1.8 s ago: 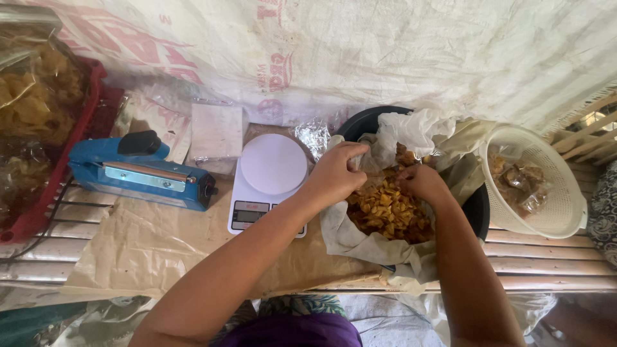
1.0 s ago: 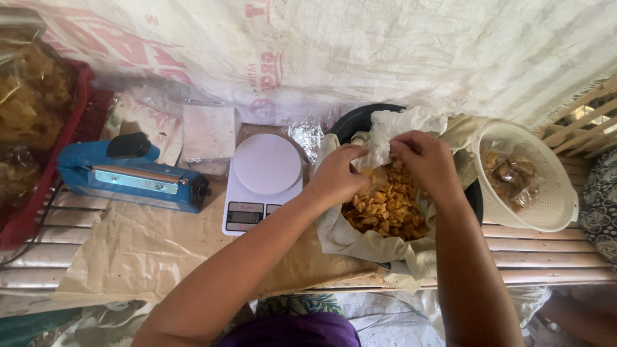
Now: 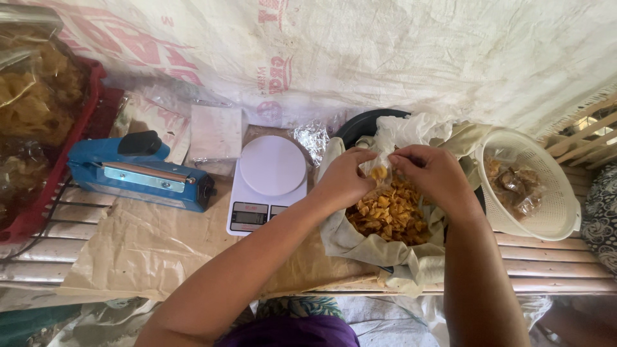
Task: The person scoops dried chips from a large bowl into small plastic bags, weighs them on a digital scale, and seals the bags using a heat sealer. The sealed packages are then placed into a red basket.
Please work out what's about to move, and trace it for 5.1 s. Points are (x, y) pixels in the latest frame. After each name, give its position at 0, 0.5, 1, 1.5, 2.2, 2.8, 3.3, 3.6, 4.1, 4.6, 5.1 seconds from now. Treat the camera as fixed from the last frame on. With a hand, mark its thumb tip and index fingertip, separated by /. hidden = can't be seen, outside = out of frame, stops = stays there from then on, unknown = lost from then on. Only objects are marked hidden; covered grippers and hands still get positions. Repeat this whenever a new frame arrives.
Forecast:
small clear plastic bag of chips: (379, 173) (373, 173) (375, 178) (377, 179) (363, 163) (359, 170) (373, 168) (364, 160) (349, 166) (340, 168) (342, 169)
left hand: (372, 184)/(374, 155) (366, 180)/(370, 149) (367, 181)/(370, 152) (373, 183)/(373, 157) (359, 174)/(364, 142) (355, 176)/(360, 146) (372, 178)/(364, 152) (354, 172)/(357, 142) (347, 170)/(349, 138) (334, 168)/(334, 139) (335, 168)/(339, 138)
right hand: (395, 160)/(393, 158) (389, 191)/(391, 186) (406, 184)/(404, 177) (388, 171)/(387, 165) (382, 156)/(379, 136) (386, 167)/(390, 160) (391, 156)/(395, 140) (382, 153)/(380, 146) (394, 143)/(386, 129) (380, 172)/(366, 167) (385, 179)/(376, 176)

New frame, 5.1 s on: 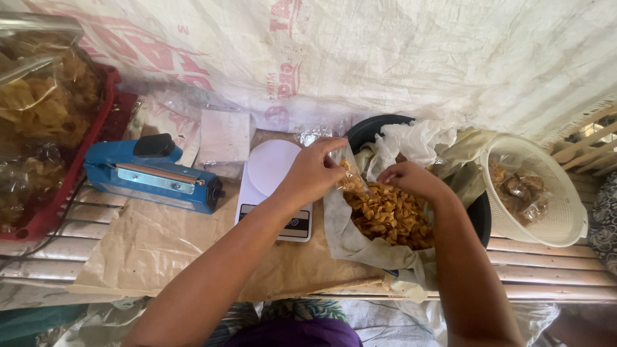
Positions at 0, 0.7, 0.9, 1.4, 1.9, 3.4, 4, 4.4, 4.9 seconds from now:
small clear plastic bag of chips: (349, 171) (353, 175) (352, 173) (369, 187) (377, 184) (364, 141) (368, 153) (364, 155) (382, 171)
left hand: (342, 170)/(346, 141) (346, 174)/(350, 145) (343, 172)/(347, 144) (367, 192)/(376, 157) (377, 192)/(380, 165) (363, 152)/(371, 123) (366, 158)/(369, 136) (364, 162)/(372, 136) (384, 180)/(380, 153)
right hand: (390, 183)/(381, 179) (409, 198)/(400, 195) (406, 221)/(404, 207) (414, 196)/(408, 190) (411, 179)/(411, 174) (377, 233)/(360, 211) (418, 188)/(411, 178) (399, 190)/(403, 181) (421, 167)/(418, 158)

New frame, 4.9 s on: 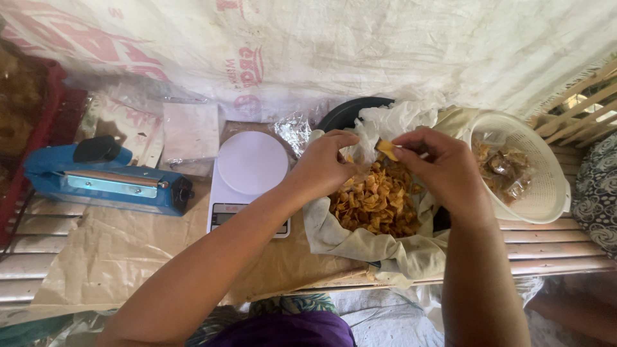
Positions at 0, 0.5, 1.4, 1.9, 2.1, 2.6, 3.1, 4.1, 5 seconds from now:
small clear plastic bag of chips: (357, 159) (345, 151) (342, 151) (342, 154) (345, 158) (342, 153) (258, 145) (237, 156) (255, 158)
left hand: (359, 169)/(354, 139) (342, 154)/(344, 126) (337, 156)/(342, 124) (339, 160)/(344, 129) (344, 163)/(350, 134) (328, 154)/(334, 127) (252, 148)/(251, 127) (228, 181)/(238, 166) (254, 164)/(255, 151)
right hand: (396, 153)/(393, 143) (358, 191)/(358, 161) (400, 177)/(392, 171) (376, 182)/(376, 178) (390, 163)/(389, 157) (347, 142)/(355, 151) (275, 139)/(276, 136) (384, 169)/(377, 153) (384, 187)/(382, 184)

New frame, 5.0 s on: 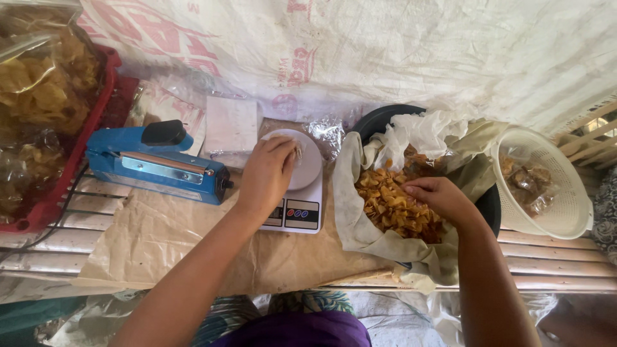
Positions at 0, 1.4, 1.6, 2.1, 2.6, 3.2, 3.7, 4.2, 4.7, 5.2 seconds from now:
small clear plastic bag of chips: (293, 149) (324, 143) (324, 142) (329, 145) (324, 147) (324, 149) (334, 160) (330, 152) (336, 160) (297, 146)
left hand: (292, 155)/(294, 143) (323, 139)/(325, 123) (317, 140)/(322, 124) (318, 143)/(326, 126) (315, 143)/(322, 127) (314, 145)/(324, 129) (331, 158)/(336, 140) (323, 150)/(331, 133) (333, 155)/(336, 137) (280, 141)/(295, 126)
right hand: (408, 190)/(405, 187) (368, 195)/(359, 180) (382, 204)/(375, 190) (372, 210)/(366, 193) (417, 182)/(407, 172) (389, 187)/(386, 185) (352, 144)/(346, 132) (396, 191)/(401, 180) (363, 149)/(367, 137) (325, 146)/(313, 138)

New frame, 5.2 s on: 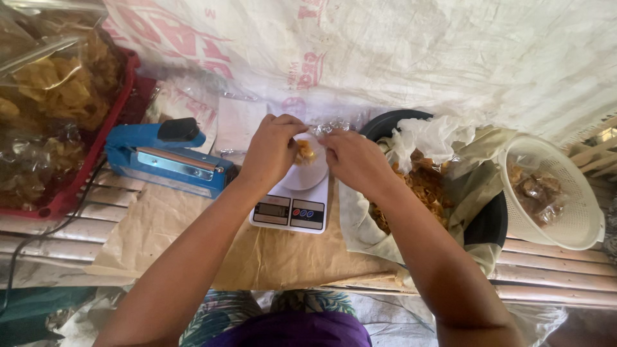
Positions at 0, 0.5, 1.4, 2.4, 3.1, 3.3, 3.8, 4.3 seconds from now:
small clear plastic bag of chips: (306, 150) (296, 162) (296, 164) (311, 174) (329, 143) (335, 148) (332, 161) (304, 162)
left hand: (290, 145)/(305, 130) (285, 176)/(297, 163) (281, 187)/(291, 172) (294, 175)/(288, 167) (302, 127)/(294, 105) (316, 157)/(316, 141) (308, 172)/(306, 173) (280, 139)/(294, 138)
right hand: (333, 151)/(322, 143) (333, 190)/(320, 182) (324, 193)/(306, 176) (330, 174)/(338, 175) (360, 131)/(349, 126) (364, 132)/(350, 131) (361, 138)/(354, 137) (350, 146)/(330, 144)

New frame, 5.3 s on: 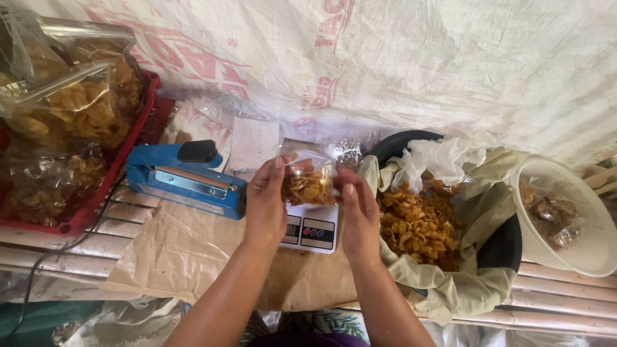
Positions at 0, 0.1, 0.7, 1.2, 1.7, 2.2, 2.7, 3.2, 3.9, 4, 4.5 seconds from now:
small clear plastic bag of chips: (308, 181) (312, 186) (318, 194) (315, 204) (318, 208) (293, 217) (206, 194) (198, 192) (191, 191) stops
left hand: (277, 162)/(295, 159) (286, 165)/(301, 163) (292, 172)/(308, 169) (297, 176)/(311, 178) (300, 185)/(308, 184) (270, 189)/(280, 192) (177, 207)/(183, 195) (203, 203)/(202, 185) (193, 192)/(180, 179) (194, 192)/(178, 179) (198, 196)/(170, 178)
right hand: (345, 188)/(340, 179) (342, 185)/(338, 174) (348, 178)/(336, 178) (342, 186)/(334, 183) (347, 181)/(334, 180) (312, 189)/(304, 184) (217, 170)/(207, 154) (217, 203)/(205, 194) (218, 201)/(201, 192) (218, 204)/(200, 193) (224, 194)/(202, 175)

